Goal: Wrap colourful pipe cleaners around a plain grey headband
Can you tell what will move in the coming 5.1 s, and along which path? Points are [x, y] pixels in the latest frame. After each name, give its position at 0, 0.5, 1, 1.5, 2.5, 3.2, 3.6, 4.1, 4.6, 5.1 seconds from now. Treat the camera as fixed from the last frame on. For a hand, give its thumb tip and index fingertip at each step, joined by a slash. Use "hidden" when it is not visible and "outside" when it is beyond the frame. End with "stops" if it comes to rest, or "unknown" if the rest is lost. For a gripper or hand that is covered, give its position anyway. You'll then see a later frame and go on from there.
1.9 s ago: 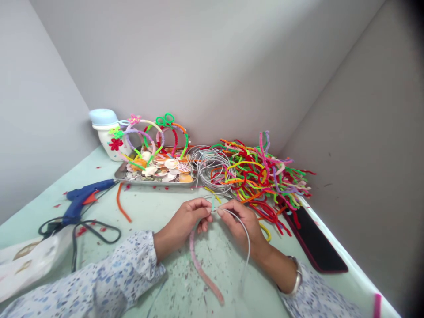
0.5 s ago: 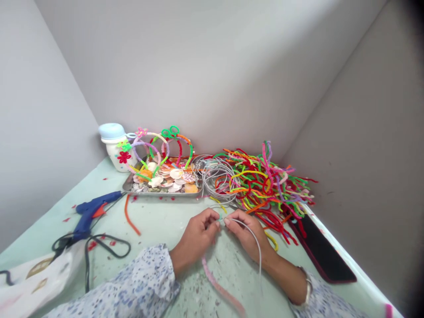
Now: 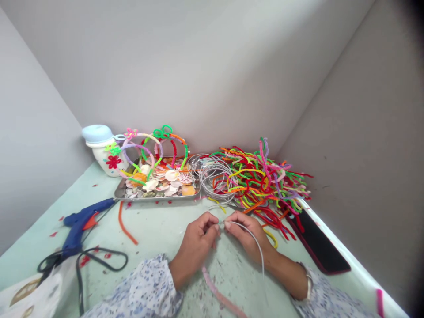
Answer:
grey headband partly wrapped in pink and mint pipe cleaners: [222, 223] [223, 222] [221, 219] [215, 214] stops
left hand: [218, 227]/[221, 227] [218, 225]/[220, 224] [219, 224]/[219, 223] [214, 217]/[215, 217] [214, 216]/[215, 216] [214, 213]/[212, 223] [215, 214]/[214, 223] [214, 215]/[215, 223] [215, 218]/[215, 224] [214, 217]/[214, 218]
right hand: [228, 223]/[227, 229] [228, 221]/[227, 228] [226, 219]/[225, 227] [220, 212]/[219, 218] [221, 213]/[220, 219] [220, 218]/[219, 221] [220, 216]/[219, 221] [220, 216]/[219, 221] [220, 217]/[219, 222] [218, 218]/[218, 214]

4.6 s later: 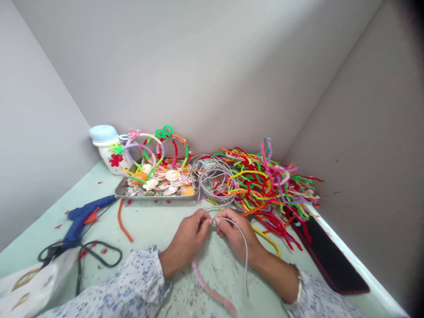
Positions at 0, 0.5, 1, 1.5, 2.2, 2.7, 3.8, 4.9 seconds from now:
left hand: [212, 220]/[212, 226] [211, 219]/[211, 221] [211, 220]/[212, 222] [211, 220]/[211, 223] [211, 217]/[209, 218] [213, 220]/[211, 222] [209, 212]/[211, 226] [212, 214]/[215, 215]
right hand: [217, 220]/[216, 225] [215, 220]/[215, 216] [217, 221]/[213, 221] [219, 220]/[211, 219] [217, 218]/[218, 222] [216, 221]/[216, 223] [220, 220]/[217, 216] [221, 214]/[220, 218]

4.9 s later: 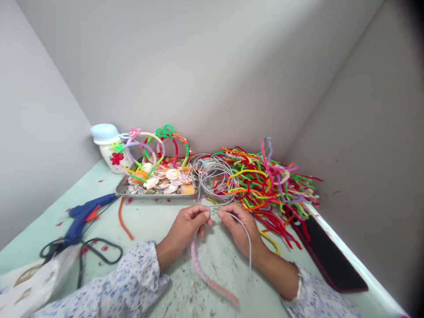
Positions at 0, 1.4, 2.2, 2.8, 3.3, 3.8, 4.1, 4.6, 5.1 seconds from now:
left hand: [212, 212]/[215, 213] [212, 215]/[213, 218] [213, 214]/[213, 221] [215, 221]/[213, 224] [213, 216]/[214, 221] [213, 220]/[214, 222] [213, 220]/[214, 223] stops
right hand: [221, 212]/[220, 216] [220, 213]/[221, 219] [220, 216]/[219, 220] [219, 217]/[219, 222] [222, 213]/[222, 219] [217, 218]/[214, 218] [217, 219]/[214, 217] stops

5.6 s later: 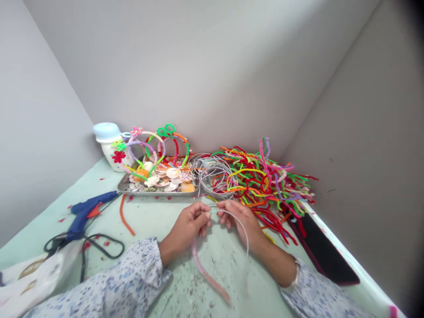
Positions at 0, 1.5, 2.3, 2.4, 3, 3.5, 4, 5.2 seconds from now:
grey headband partly wrapped in pink and mint pipe cleaners: [215, 209] [218, 198] [217, 206] [215, 208] [215, 205] [217, 205] [218, 206] [215, 203]
left hand: [213, 213]/[212, 214] [206, 203]/[205, 217] [210, 207]/[208, 223] [212, 209]/[209, 225] [210, 206]/[211, 221] [211, 207]/[205, 221] [211, 209]/[201, 221] [198, 198]/[205, 206]
right hand: [225, 204]/[217, 206] [233, 199]/[228, 201] [224, 206]/[217, 208] [221, 209]/[214, 210] [224, 205]/[215, 210] [222, 207]/[218, 212] [225, 207]/[221, 212] [233, 201]/[220, 213]

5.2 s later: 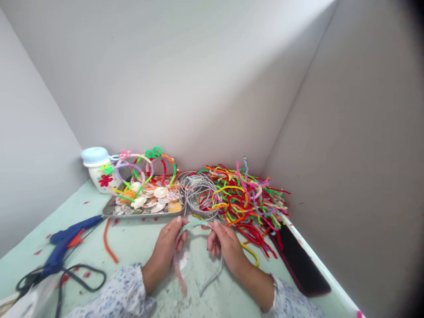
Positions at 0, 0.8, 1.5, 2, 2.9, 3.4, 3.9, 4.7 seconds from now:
grey headband partly wrapped in pink and mint pipe cleaners: [198, 223] [198, 223] [199, 226] [200, 236] stops
left hand: [182, 219]/[190, 226] [178, 216]/[189, 224] [192, 223]/[190, 231] [193, 224]/[191, 233] [194, 225]/[194, 232] [197, 228]/[197, 233] [198, 215]/[200, 213] [208, 183]/[210, 172]
right hand: [215, 219]/[205, 232] [215, 225]/[208, 222] [208, 230]/[202, 231] [254, 193]/[246, 192] [277, 171]/[272, 168] [271, 173]/[269, 174] [247, 172]/[245, 170] [242, 209]/[238, 200]

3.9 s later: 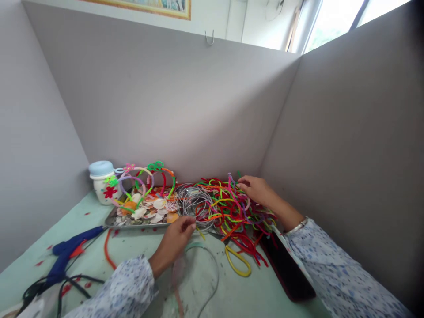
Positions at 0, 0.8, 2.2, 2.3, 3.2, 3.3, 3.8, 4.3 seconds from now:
pale pink pipe cleaner: [247, 201] [247, 201] [247, 201] [247, 201] [249, 197] [252, 194] [258, 185] [250, 179]
left hand: [195, 224]/[197, 223] [205, 195]/[207, 184] [220, 204]/[222, 205] [218, 202]/[221, 202] [241, 222]/[245, 210] [241, 219]/[241, 208] [233, 212]/[233, 209] [250, 189]/[249, 189]
right hand: [239, 184]/[238, 182] [235, 219]/[231, 210] [252, 224]/[249, 213] [250, 220]/[245, 211] [255, 196]/[252, 198] [258, 194]/[255, 196] [278, 175]/[277, 177] [255, 174]/[254, 175]

